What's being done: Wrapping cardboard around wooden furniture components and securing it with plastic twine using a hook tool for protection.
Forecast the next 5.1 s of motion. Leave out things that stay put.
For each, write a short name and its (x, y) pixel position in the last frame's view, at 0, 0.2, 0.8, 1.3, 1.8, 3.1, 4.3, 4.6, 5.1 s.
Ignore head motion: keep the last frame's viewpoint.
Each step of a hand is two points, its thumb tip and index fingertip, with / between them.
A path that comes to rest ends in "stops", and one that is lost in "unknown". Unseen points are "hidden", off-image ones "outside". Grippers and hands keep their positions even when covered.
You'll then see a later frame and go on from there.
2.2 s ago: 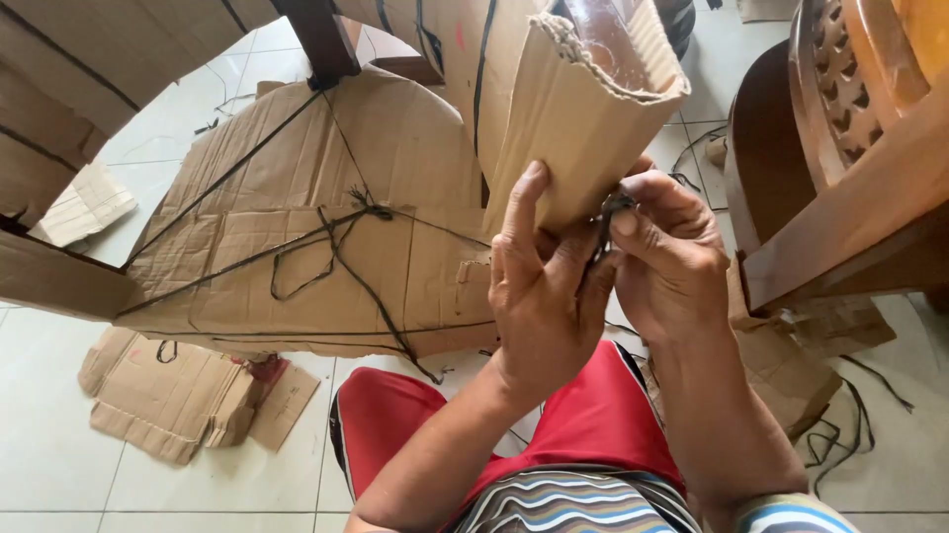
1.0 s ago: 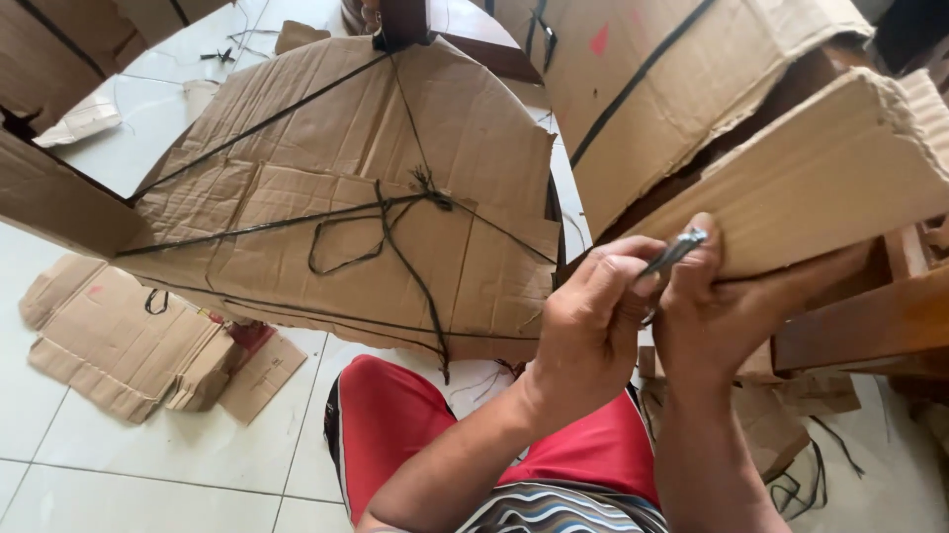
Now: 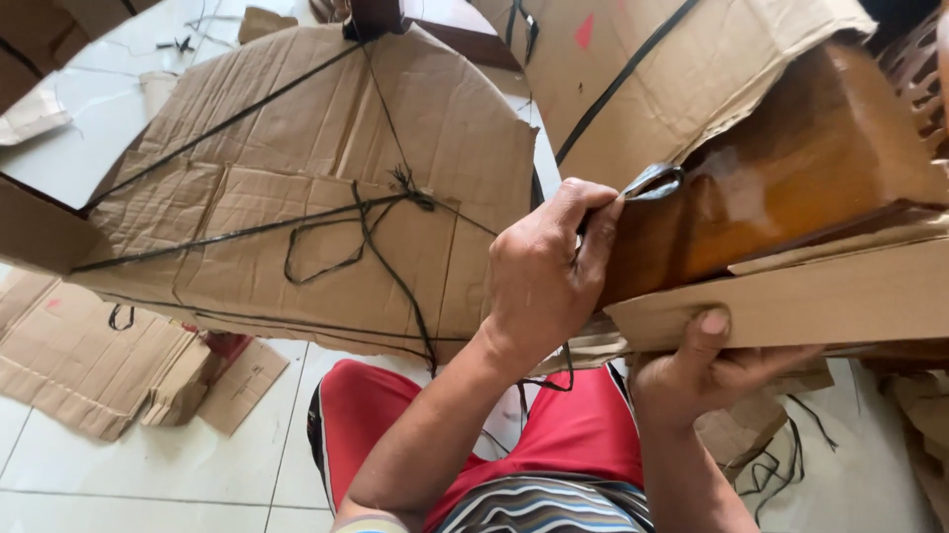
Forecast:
folded corrugated cardboard sleeve: (801, 296) (807, 295) (796, 288) (796, 285) (786, 267) (778, 261) (750, 230) stops
black plastic twine: (641, 187) (642, 186) (667, 173) (653, 178) (643, 232) (684, 169) (652, 175) (609, 196) (668, 172)
left hand: (611, 208)/(610, 208) (611, 208)/(617, 199) (615, 176)/(657, 167) (639, 178)/(648, 144) (617, 240)/(629, 221) (679, 182)/(670, 163) (629, 184)/(640, 159) (648, 188)/(684, 183) (725, 265)/(697, 161)
right hand: (725, 318)/(828, 330) (722, 317)/(828, 310) (710, 313)/(800, 288) (696, 307)/(793, 284) (690, 293)/(807, 273) (684, 293)/(790, 267) (642, 260)/(776, 253) (637, 254)/(772, 250) (639, 255)/(727, 243)

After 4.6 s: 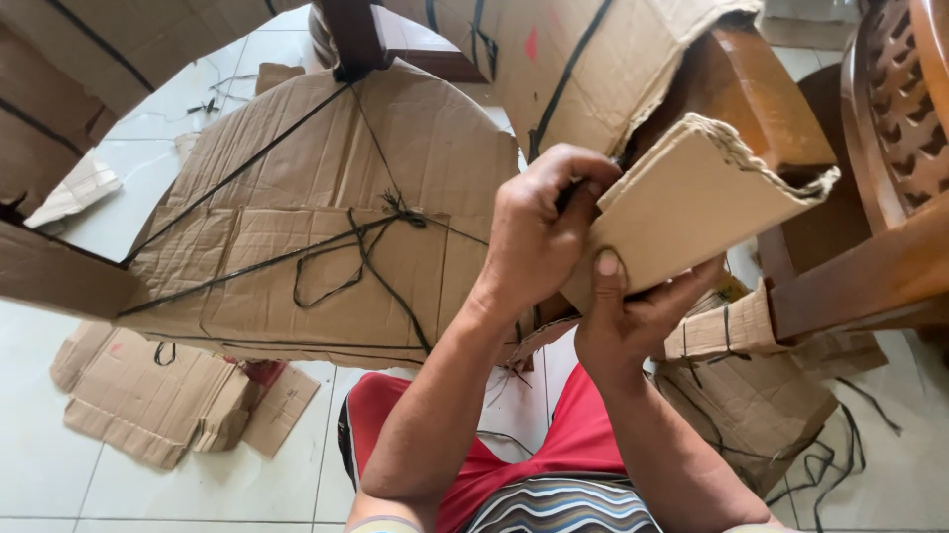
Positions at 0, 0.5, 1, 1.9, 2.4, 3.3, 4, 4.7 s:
folded corrugated cardboard sleeve: (690, 204) (694, 200) (702, 204) (766, 171) (730, 177) (731, 179) (740, 224) (740, 224)
black plastic twine: (569, 192) (622, 162) (680, 128) (716, 153) (690, 244) (629, 239) (672, 288) (675, 300)
left hand: (595, 180)/(621, 172) (624, 243)/(629, 150) (663, 280)/(605, 176) (749, 215)/(669, 118) (735, 227)/(638, 134) (664, 282)/(665, 307) (699, 290)/(699, 300) (695, 285)/(697, 301)
right hand: (598, 244)/(725, 224) (597, 245)/(688, 223) (648, 285)/(709, 209) (748, 170)/(758, 162) (654, 285)/(703, 212) (610, 262)/(685, 224) (719, 305)/(737, 268) (721, 364)/(747, 333)

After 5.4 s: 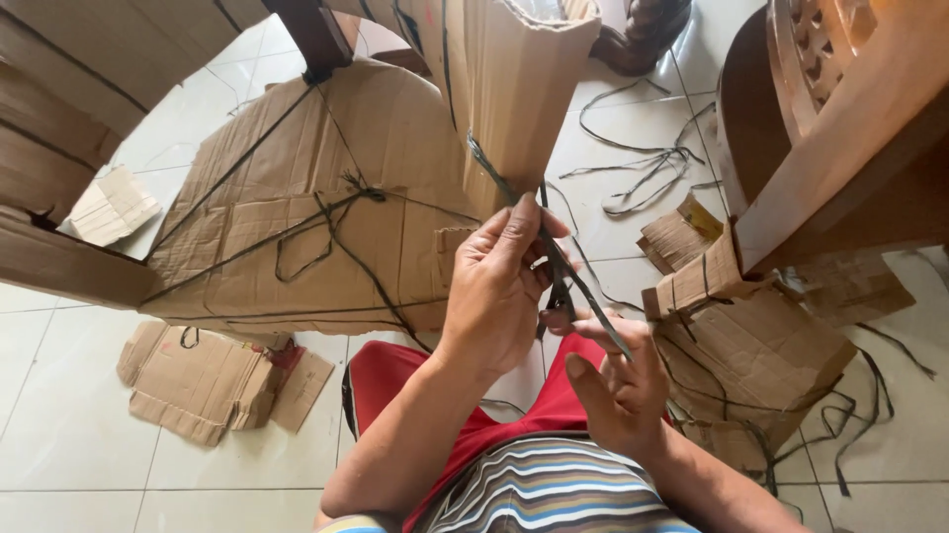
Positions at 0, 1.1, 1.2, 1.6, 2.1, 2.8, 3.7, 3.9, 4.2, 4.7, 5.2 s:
black plastic twine: (537, 237) (525, 182) (525, 183) (531, 193) (504, 230) (491, 191) (501, 201) (502, 202) (502, 207) (511, 205) (527, 208)
left hand: (527, 202)/(553, 235) (513, 221)/(509, 209) (514, 220)/(511, 205) (523, 232)/(533, 225) (508, 201)/(516, 211) (507, 198)/(519, 208) (504, 215)/(507, 209) (501, 216)/(503, 206) (492, 220)/(468, 206) (500, 215)/(475, 203) (516, 207)/(485, 197)
right hand: (572, 358)/(581, 328) (557, 187)/(542, 206) (563, 194)/(550, 212) (565, 206)/(549, 223) (535, 279)/(515, 284) (543, 204)/(525, 184) (550, 213)/(528, 205) (549, 214)/(529, 205) (552, 213)/(531, 201) (535, 209)/(520, 180) (557, 232)/(571, 230)

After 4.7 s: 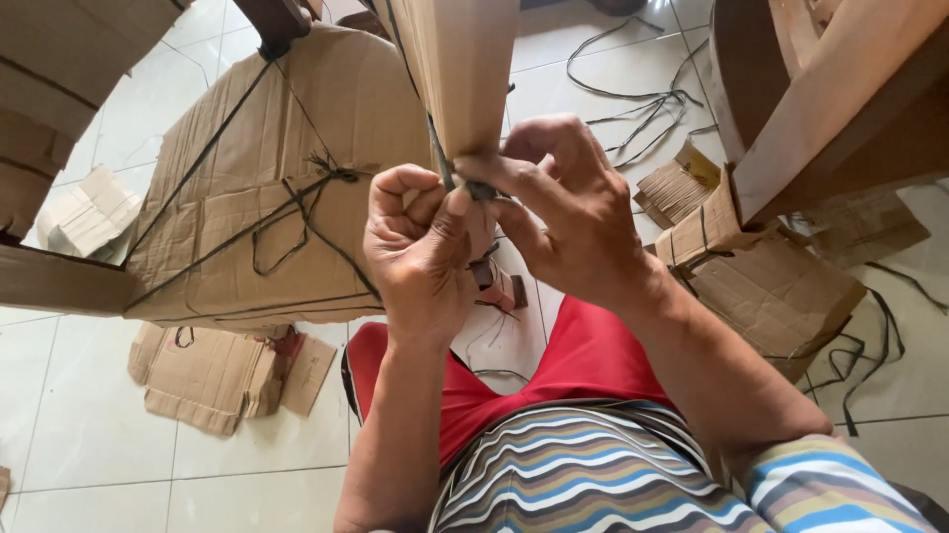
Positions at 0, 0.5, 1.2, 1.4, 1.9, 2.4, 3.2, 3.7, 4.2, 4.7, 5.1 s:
black plastic twine: (467, 187) (479, 191) (489, 168) (487, 152) (479, 136) (475, 123) (492, 141) (478, 150) (468, 151) (472, 152) (469, 144)
left hand: (456, 198)/(428, 187) (469, 190)/(433, 182) (460, 193)/(431, 173) (428, 175)/(415, 144) (417, 152)/(440, 190) (400, 146)/(413, 192) (473, 183)/(494, 158) (476, 175)/(482, 157) (466, 171)/(450, 161) (471, 172)/(438, 155) (429, 189)/(438, 178)
right hand: (495, 188)/(470, 158) (508, 218)/(529, 212) (591, 141)/(580, 188) (609, 83)/(591, 118) (654, 23)/(618, 101) (675, 10)/(630, 66) (529, 284)/(526, 280) (532, 150)/(524, 150) (517, 206)/(506, 202) (535, 168)/(535, 164) (563, 150)/(569, 144)

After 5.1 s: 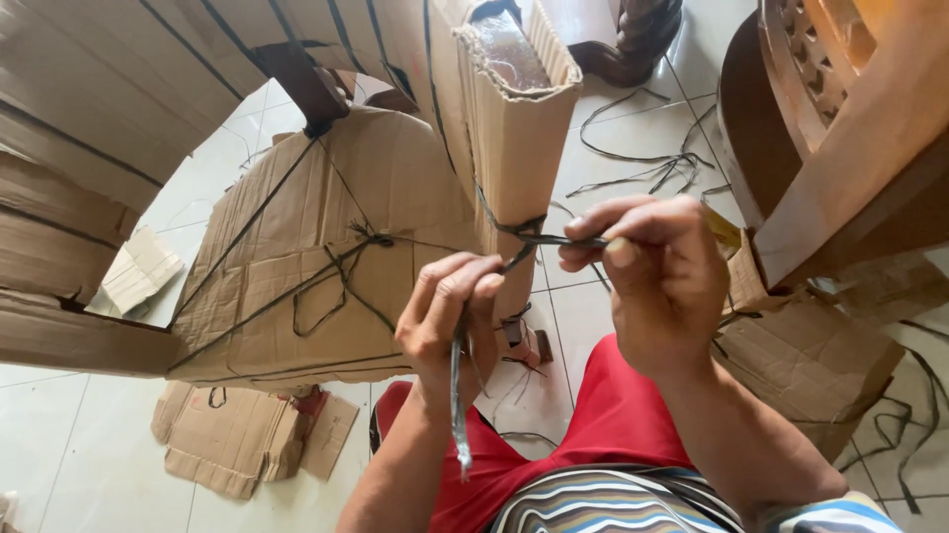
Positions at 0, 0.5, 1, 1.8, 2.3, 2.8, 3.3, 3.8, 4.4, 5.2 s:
black plastic twine: (529, 237) (523, 242) (528, 234) (535, 221) (500, 235) (498, 238) (495, 243) (502, 245) stops
left hand: (490, 275)/(497, 263) (469, 309)/(526, 283) (525, 268)/(527, 267) (470, 241)/(482, 246) (499, 273)/(502, 258) (487, 268)/(485, 260) (485, 279)/(483, 276) (496, 278)/(454, 263) (500, 281)/(462, 271) (503, 285)/(465, 272)
right hand: (620, 248)/(622, 239) (557, 328)/(559, 323) (547, 256)/(530, 242) (619, 218)/(580, 229) (517, 292)/(493, 245) (525, 263)/(504, 248) (517, 262)/(501, 247) (518, 264)/(514, 249) stops

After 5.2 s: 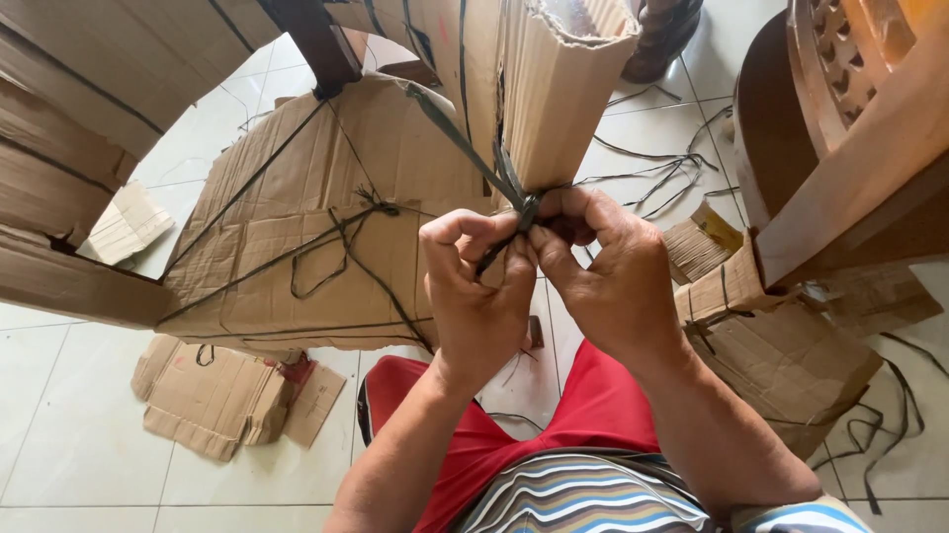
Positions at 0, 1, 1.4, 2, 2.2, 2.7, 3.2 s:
folded corrugated cardboard sleeve: (555, 118) (555, 118) (555, 118) (570, 135) (582, 138) (606, 164) (549, 173)
left hand: (522, 249)/(487, 232) (514, 226)/(489, 221) (480, 225)/(450, 214) (495, 252)/(482, 209) (507, 264)/(484, 223) (504, 271)/(482, 222) (534, 290)/(523, 278)
right hand: (538, 234)/(536, 213) (578, 194)/(579, 210) (603, 175)/(599, 180) (494, 256)/(517, 257) (486, 259)/(513, 256) (494, 258)/(527, 256) (502, 300)/(495, 285)

